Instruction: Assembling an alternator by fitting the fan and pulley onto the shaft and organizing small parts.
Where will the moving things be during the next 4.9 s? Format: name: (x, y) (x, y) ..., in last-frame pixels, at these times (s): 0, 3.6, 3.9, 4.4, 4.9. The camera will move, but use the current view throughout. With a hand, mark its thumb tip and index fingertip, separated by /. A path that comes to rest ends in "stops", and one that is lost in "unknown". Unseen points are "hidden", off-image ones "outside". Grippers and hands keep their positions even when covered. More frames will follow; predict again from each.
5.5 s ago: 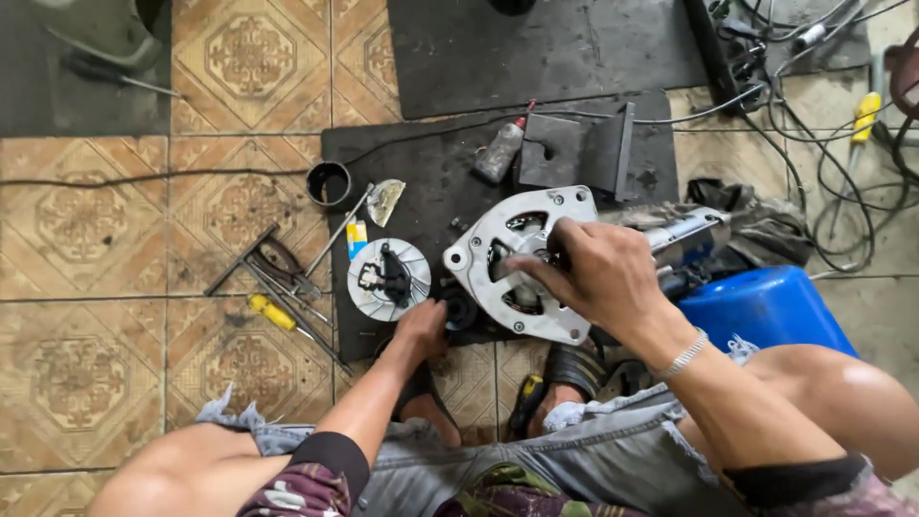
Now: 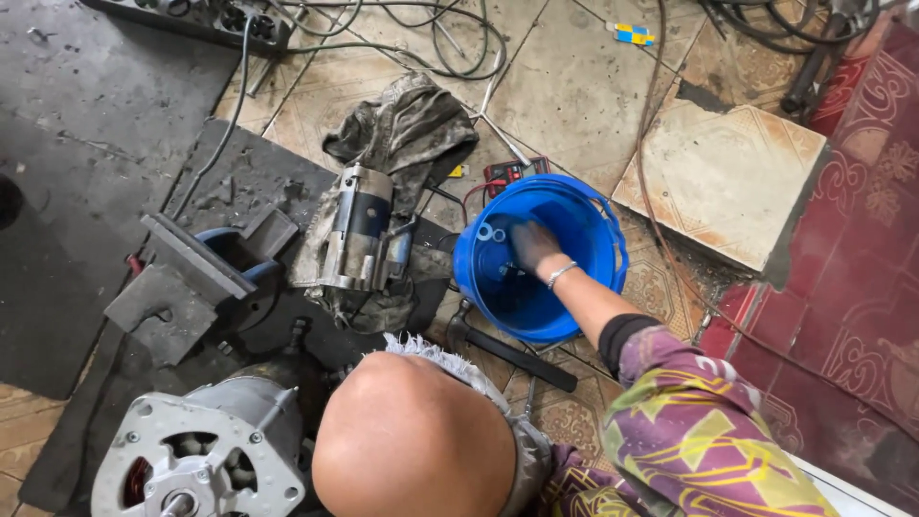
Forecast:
right hand: (514, 245)/(518, 249) (538, 236)/(535, 237) (534, 248)/(537, 244) (540, 239)/(545, 231) (510, 229)/(522, 217)

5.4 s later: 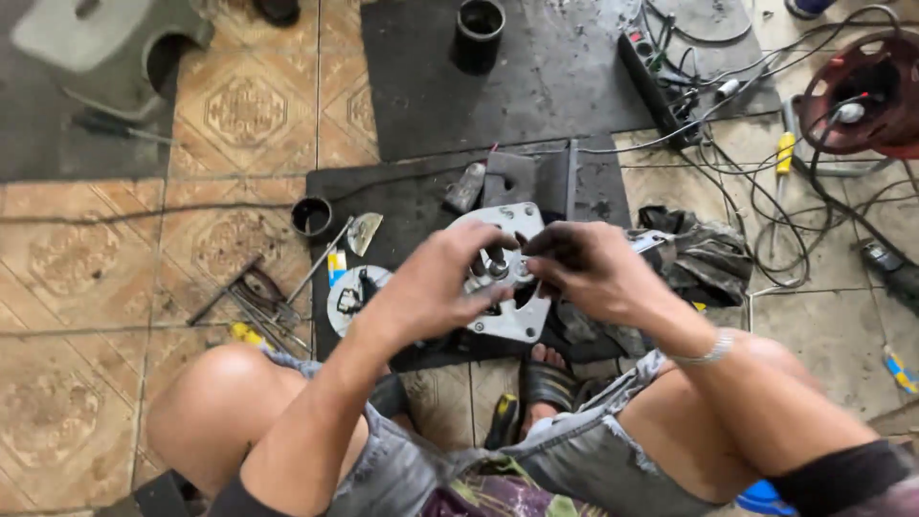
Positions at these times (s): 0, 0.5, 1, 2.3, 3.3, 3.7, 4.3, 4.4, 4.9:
small metal washer: (526, 267) (497, 264) (496, 268) (494, 269) (484, 267) (490, 265) (500, 265) stops
left hand: (510, 290)/(515, 246) (486, 284)/(486, 257) (480, 280)/(483, 253) (484, 283)/(489, 256) (422, 315)/(417, 279) (414, 315)/(412, 268) (402, 294)/(393, 252) (401, 290)/(392, 250) (385, 272)/(368, 236)
right hand: (539, 270)/(531, 255) (499, 257)/(496, 252) (509, 271)/(503, 253) (498, 281)/(497, 262) (490, 285)/(483, 253) (498, 277)/(495, 258) (506, 279)/(503, 253) (506, 278)/(505, 253) (510, 279)/(498, 254)

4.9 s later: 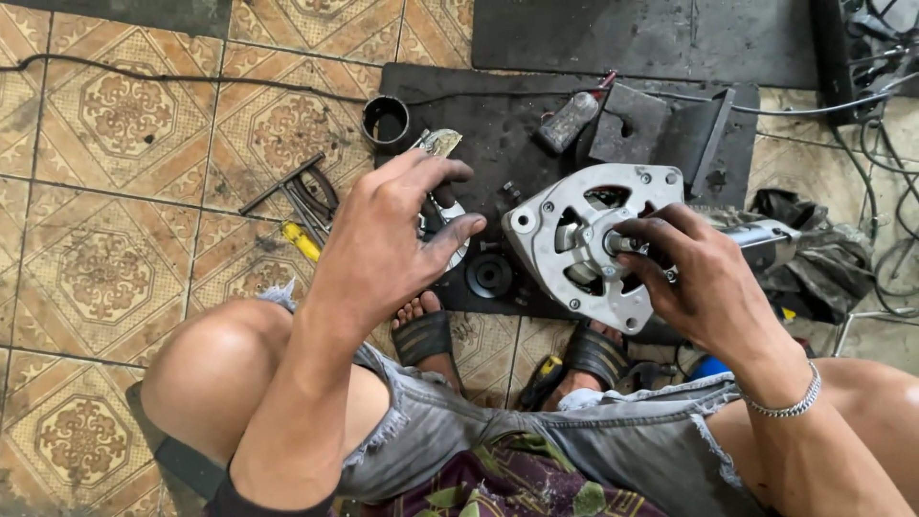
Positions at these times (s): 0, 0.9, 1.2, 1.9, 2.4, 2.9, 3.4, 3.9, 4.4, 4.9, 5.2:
silver alternator: (597, 244) (590, 239) (557, 241) (422, 176) (418, 169) (470, 190) (560, 222) (617, 222) (592, 223) stops
blue plastic bucket: (708, 368) (708, 368) (708, 368) (808, 452) (767, 429) (789, 444) (786, 429) (846, 434) (676, 337) stops
small metal washer: (615, 243) (612, 239) hidden hidden hidden hidden hidden hidden (603, 220) stops
left hand: (477, 228)/(464, 175) (484, 183)/(476, 136) (577, 279)/(590, 226) (435, 166)/(445, 143) (429, 165)/(443, 140) (478, 213)/(483, 186) (597, 261)/(624, 241) (633, 242)/(646, 209) (446, 243)/(456, 211) (452, 229)/(454, 216) (468, 271)/(459, 236)
right hand: (625, 261)/(617, 227) (643, 258)/(624, 219) (858, 347)/(906, 310) outside (747, 488)/(740, 498) (759, 495)/(754, 509) (750, 487)/(740, 498) (799, 485)/(773, 478) (912, 434)/outside (786, 391)/(770, 405) (678, 279)/(679, 303)

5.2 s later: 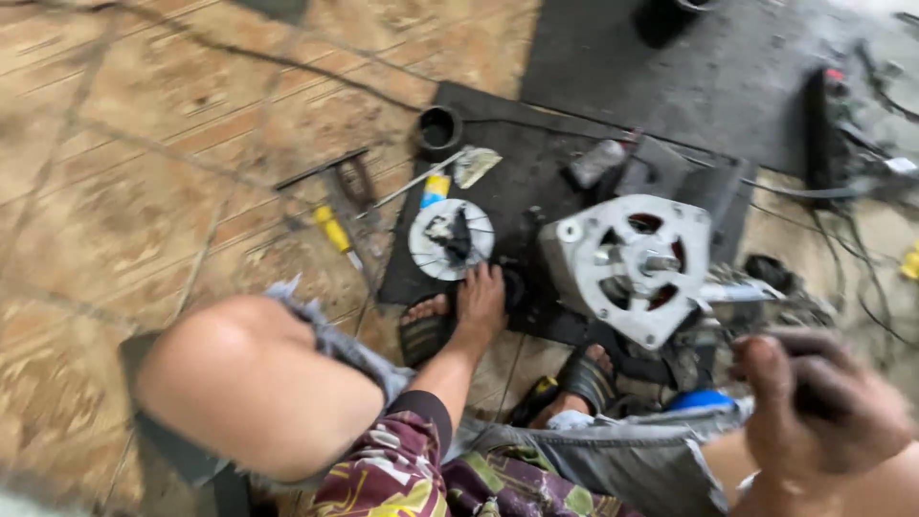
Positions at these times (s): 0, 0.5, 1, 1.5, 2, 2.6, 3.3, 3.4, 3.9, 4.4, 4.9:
round metal fan disc: (451, 238) (451, 238) (451, 238) (451, 238) (474, 253) (466, 254) (806, 286) (763, 289) (711, 266) (707, 258) (758, 253)
black plastic part: (458, 236) (458, 236) (472, 235) (523, 198) (570, 195) stops
small white plastic part: (438, 230) (450, 233) (461, 237) (490, 212) (520, 187) stops
left hand: (498, 308)/(496, 273) (493, 245)/(458, 220) (475, 263)/(448, 219) (520, 209)/(505, 191) (471, 276)/(461, 213) (455, 249)/(440, 226) (705, 304)/(705, 309) (656, 312)/(699, 250) (631, 282)/(619, 242) (624, 263)/(610, 236) (693, 280)/(688, 245)
right hand: (770, 343)/(764, 365) (850, 300)/(831, 322) (790, 295)/(790, 342) (793, 294)/(794, 338) (796, 292)/(797, 333) (845, 289)/(825, 327) (815, 274)/(789, 254) (779, 280)/(763, 258) (733, 279)/(713, 259) (726, 278)/(732, 254) (775, 268)/(763, 248)

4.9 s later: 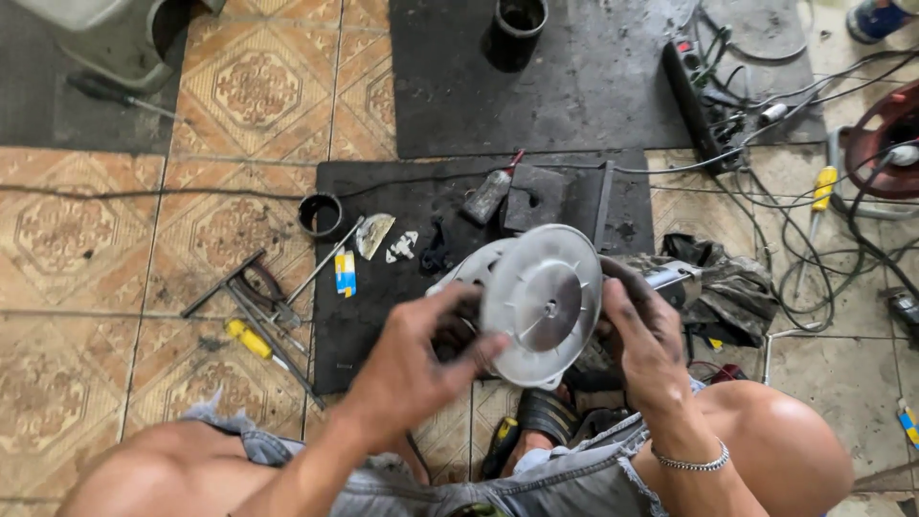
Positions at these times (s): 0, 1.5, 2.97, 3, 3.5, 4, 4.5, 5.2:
round metal fan disc: (543, 304) (532, 308) (520, 301) (520, 298) stops
left hand: (502, 343)/(497, 305) (481, 330)/(460, 312) (482, 300)/(467, 257) (483, 299)/(468, 257) (484, 303)/(467, 251) (494, 315)/(461, 266) (542, 328)/(522, 252) (538, 329)/(522, 249)
right hand: (606, 285)/(600, 263) (590, 304)/(596, 275) (573, 288)/(582, 280) (572, 283)/(581, 282) (562, 291)/(574, 270) (564, 272)/(577, 252) (549, 261)/(571, 232) (549, 247)/(572, 213)

